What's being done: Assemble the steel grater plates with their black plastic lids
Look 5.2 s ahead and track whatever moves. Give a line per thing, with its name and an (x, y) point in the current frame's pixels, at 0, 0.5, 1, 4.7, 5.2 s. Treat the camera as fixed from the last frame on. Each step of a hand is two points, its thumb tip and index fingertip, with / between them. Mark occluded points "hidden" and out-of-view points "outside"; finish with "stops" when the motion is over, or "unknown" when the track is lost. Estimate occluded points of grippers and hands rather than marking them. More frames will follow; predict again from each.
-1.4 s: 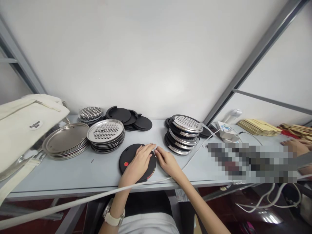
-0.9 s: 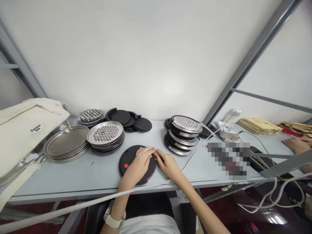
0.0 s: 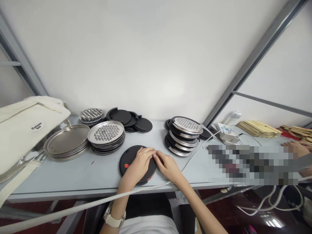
left hand: (150, 156)/(159, 151) (150, 156)/(157, 149) (151, 155)/(158, 153) (150, 158)/(156, 157) (150, 158)/(156, 157)

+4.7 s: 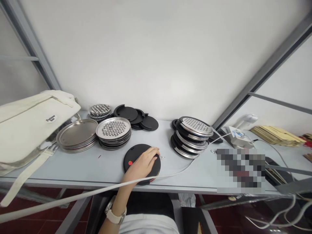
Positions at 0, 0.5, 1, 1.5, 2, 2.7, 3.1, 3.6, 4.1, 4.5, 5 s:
left hand: (155, 157)/(161, 157) (155, 157)/(161, 157) (155, 157)/(161, 157) (155, 156)/(160, 152) (141, 170)/(145, 160) (136, 175)/(145, 167) (137, 176)/(145, 168) (137, 176)/(145, 168) (137, 177)/(145, 169) (147, 181)/(153, 175) (148, 180)/(153, 176)

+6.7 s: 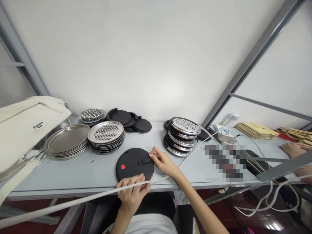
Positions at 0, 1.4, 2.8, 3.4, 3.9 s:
right hand: (150, 155)/(153, 158) (156, 148)/(156, 150) (150, 156)/(153, 159) (149, 156)/(155, 160) (146, 164)/(153, 161)

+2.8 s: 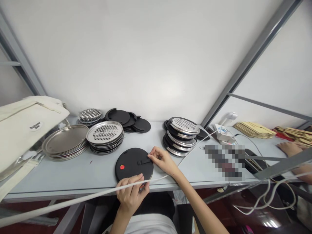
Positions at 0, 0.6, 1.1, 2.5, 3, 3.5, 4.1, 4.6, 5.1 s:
right hand: (149, 156)/(152, 158) (149, 156)/(154, 160) (145, 164)/(152, 161) (150, 154)/(152, 157) stops

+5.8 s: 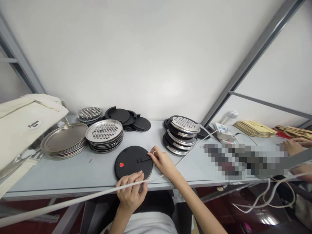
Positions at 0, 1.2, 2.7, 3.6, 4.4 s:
right hand: (151, 153)/(151, 155) (150, 154)/(150, 156) (146, 161)/(153, 158) stops

